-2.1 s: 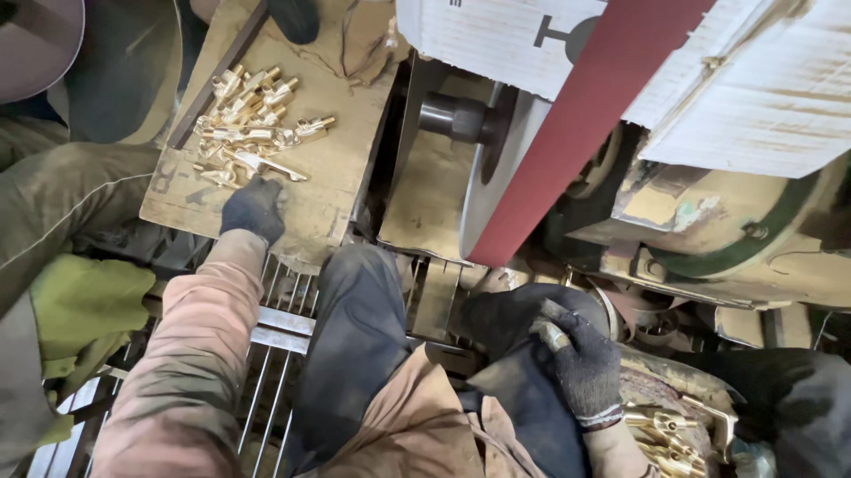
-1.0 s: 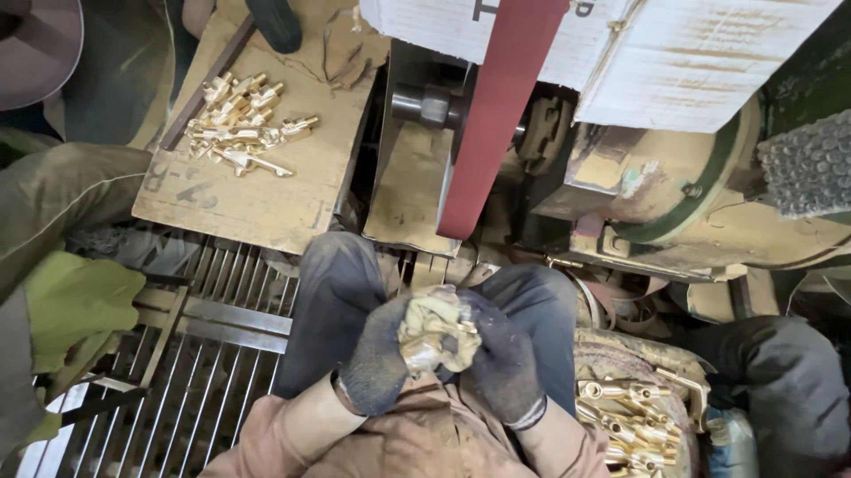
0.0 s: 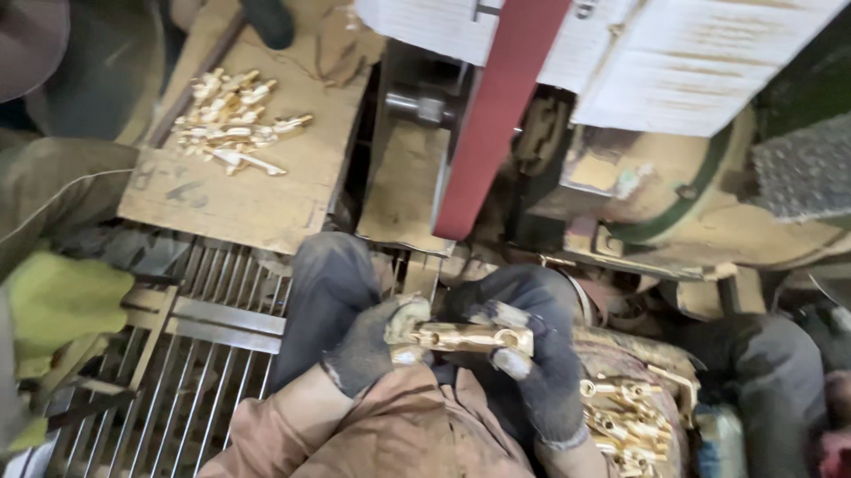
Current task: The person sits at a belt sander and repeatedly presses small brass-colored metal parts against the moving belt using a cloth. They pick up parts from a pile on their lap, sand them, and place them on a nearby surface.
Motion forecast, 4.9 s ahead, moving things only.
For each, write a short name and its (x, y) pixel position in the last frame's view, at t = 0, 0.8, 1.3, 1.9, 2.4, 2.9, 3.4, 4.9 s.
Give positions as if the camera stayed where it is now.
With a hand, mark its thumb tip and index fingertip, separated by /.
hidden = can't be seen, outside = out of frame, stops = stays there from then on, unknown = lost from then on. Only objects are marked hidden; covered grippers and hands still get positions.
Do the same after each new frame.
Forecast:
crumpled beige cloth: (407, 323) (438, 262) (440, 256) (445, 266) (447, 270) (446, 266) (422, 288) (431, 240)
brass faucet part: (472, 337) (478, 251) (473, 242) (472, 233) (465, 234) (461, 236) (467, 286) (451, 231)
left hand: (407, 297)/(417, 303) (463, 258)/(464, 234) (457, 252)/(459, 218) (465, 256)/(469, 244) (466, 257)/(470, 250) (458, 243)/(464, 241) (428, 283)/(439, 264) (436, 213)/(441, 200)
right hand: (501, 353)/(498, 310) (495, 262)/(513, 237) (489, 247)/(508, 224) (485, 217)/(496, 196) (486, 192)/(480, 186) (482, 196)/(476, 207) (506, 299)/(502, 271) (486, 237)/(476, 236)

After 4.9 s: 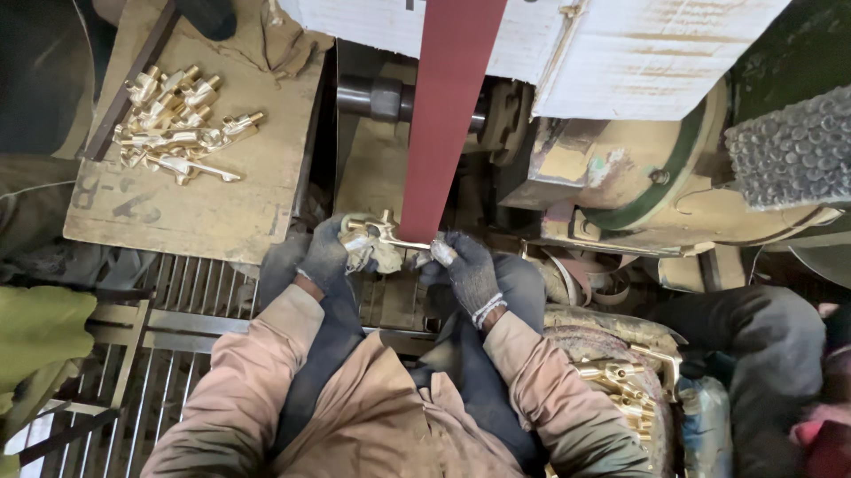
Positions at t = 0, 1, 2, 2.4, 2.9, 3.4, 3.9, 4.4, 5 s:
crumpled beige cloth: (375, 251) (381, 247) (375, 265) (383, 258) (385, 293) (384, 334) (394, 354) (386, 302) (391, 271)
brass faucet part: (398, 239) (403, 231) (408, 246) (412, 242) (417, 269) (456, 371) (455, 361) (435, 290) (435, 251)
left hand: (377, 222)/(383, 206) (383, 211)/(389, 210) (377, 230)/(387, 231) (385, 229)/(394, 220) (386, 276)/(393, 248) (393, 353)/(405, 314) (405, 362)/(420, 327) (399, 309)/(401, 277) (400, 259)/(403, 235)
right hand: (435, 242)/(427, 241) (440, 232)/(436, 237) (440, 257)/(435, 250) (447, 252)/(438, 237) (467, 283)/(460, 263) (459, 350)/(441, 354) (491, 413)/(472, 342) (460, 311)/(460, 271) (451, 259)/(449, 234)

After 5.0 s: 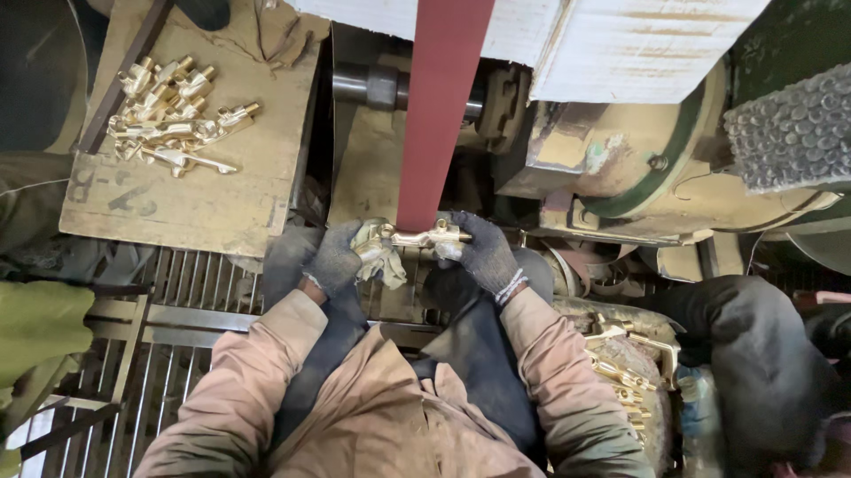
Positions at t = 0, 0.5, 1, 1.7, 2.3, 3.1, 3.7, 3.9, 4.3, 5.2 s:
crumpled beige cloth: (379, 258) (388, 258) (386, 255) (388, 256) (389, 255) (389, 299) (405, 258) (403, 259) (390, 262) (390, 288)
brass faucet part: (423, 236) (425, 233) (417, 233) (420, 232) (424, 233) (439, 282) (443, 242) (442, 241) (431, 237) (427, 297)
left hand: (388, 245)/(390, 221) (394, 228)/(401, 217) (388, 206)/(399, 217) (391, 222)/(400, 216) (393, 232)/(402, 225) (391, 283)/(403, 276) (410, 236)/(421, 229) (407, 238)/(416, 231) (394, 244)/(407, 232) (395, 279)/(409, 261)
right hand: (438, 243)/(437, 219) (443, 230)/(448, 212) (442, 216)/(437, 224) (450, 218)/(442, 220) (455, 215)/(446, 219) (467, 299)/(465, 276) (473, 246)/(468, 236) (471, 246)/(465, 235) (458, 238)/(455, 218) (449, 332)/(442, 312)

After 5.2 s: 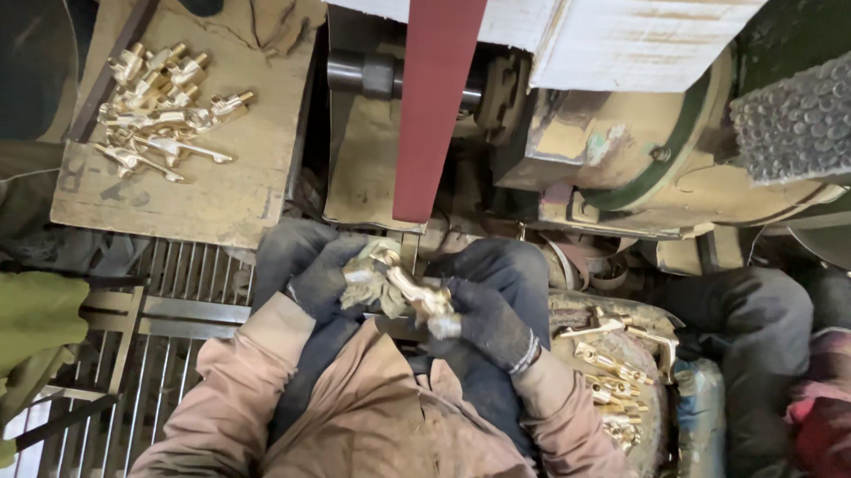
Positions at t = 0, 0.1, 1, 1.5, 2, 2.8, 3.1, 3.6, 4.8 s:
crumpled beige cloth: (375, 279) (385, 289) (376, 281) (374, 284) (374, 285) (368, 264) (303, 228) (187, 138) (345, 309)
brass faucet part: (415, 288) (425, 299) (589, 376) (604, 391) (604, 391) hidden hidden hidden hidden
brass faucet part: (187, 149) (187, 149) (187, 149) (187, 149) (187, 149) (187, 149) (187, 149) hidden (384, 303)
left hand: (379, 270)/(394, 251) (385, 286)/(405, 257) (381, 283)/(387, 268) (382, 282)/(386, 264) (378, 282)/(383, 266) (374, 260)/(378, 245) (315, 220)/(306, 196) (212, 151)/(204, 124) (363, 313)/(369, 278)
right hand: (434, 323)/(429, 303) (439, 343)/(434, 299) (602, 418)/(620, 390) (656, 467)/(650, 438) outside/(651, 470) (623, 361)/(624, 346) (477, 292)/(475, 273) (463, 271)/(462, 259) (392, 345)/(389, 294)

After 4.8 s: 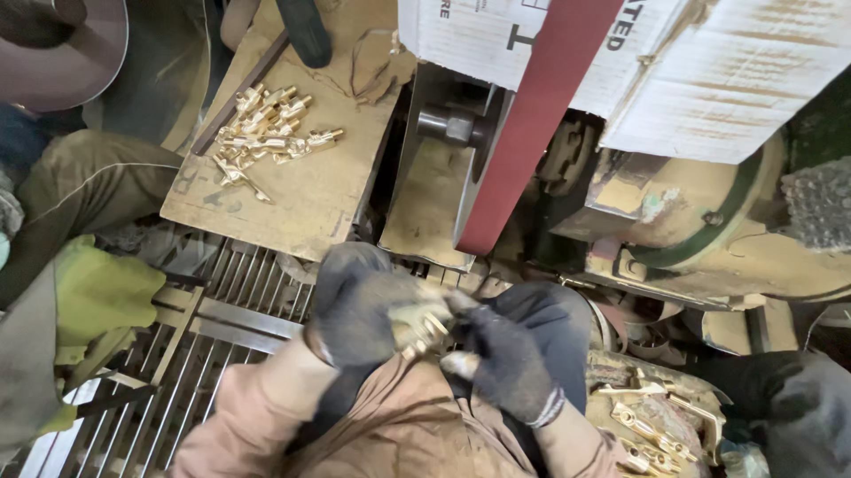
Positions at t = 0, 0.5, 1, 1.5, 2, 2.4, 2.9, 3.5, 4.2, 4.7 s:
crumpled beige cloth: (415, 319) (425, 318) (433, 323) (450, 281) (453, 280) (458, 287) (457, 296) (459, 289) (428, 304) (416, 312)
brass faucet part: (428, 332) (512, 352) (475, 339) (478, 270) (476, 267) (473, 263) (469, 266) (463, 273) (464, 298) (456, 331)
left hand: (431, 324)/(440, 295) (436, 341)/(442, 299) (447, 342)/(450, 302) (476, 282)/(476, 257) (475, 273)/(478, 253) (476, 276)/(483, 265) (480, 279)/(482, 278) (477, 266)/(485, 265) (441, 305)/(452, 283) (431, 329)/(442, 293)
right hand: (450, 360)/(453, 312) (519, 350)/(518, 311) (512, 357)/(520, 302) (509, 276)/(530, 251) (505, 263)/(522, 242) (502, 247)/(512, 221) (498, 224)/(498, 207) (497, 213)/(492, 225) (513, 303)/(509, 275) (503, 358)/(510, 318)

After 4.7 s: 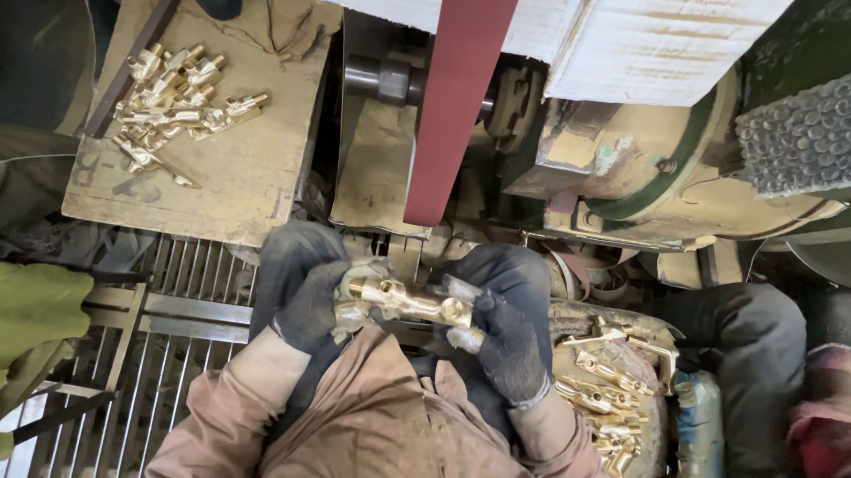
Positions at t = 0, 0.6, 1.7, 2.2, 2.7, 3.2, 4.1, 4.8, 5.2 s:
crumpled beige cloth: (358, 297) (374, 236) (380, 236) (380, 238) (376, 239) (384, 306) (387, 323) (382, 269) (388, 250)
brass faucet part: (414, 303) (403, 225) (408, 220) (408, 223) (405, 218) (428, 277) (452, 338) (433, 252) (434, 232)
left hand: (376, 313)/(385, 272) (384, 227)/(386, 198) (385, 206)/(394, 194) (377, 212)/(393, 199) (389, 186)/(395, 200) (388, 300)/(395, 260) (401, 339)/(411, 302) (397, 267)/(400, 239) (400, 237)/(404, 216)
right hand: (454, 334)/(458, 291) (440, 240)/(437, 220) (441, 227)/(433, 219) (440, 237)/(436, 220) (432, 231)/(428, 228) (429, 311)/(430, 286) (477, 384)/(456, 313) (454, 272)/(451, 233) (446, 244)/(452, 213)

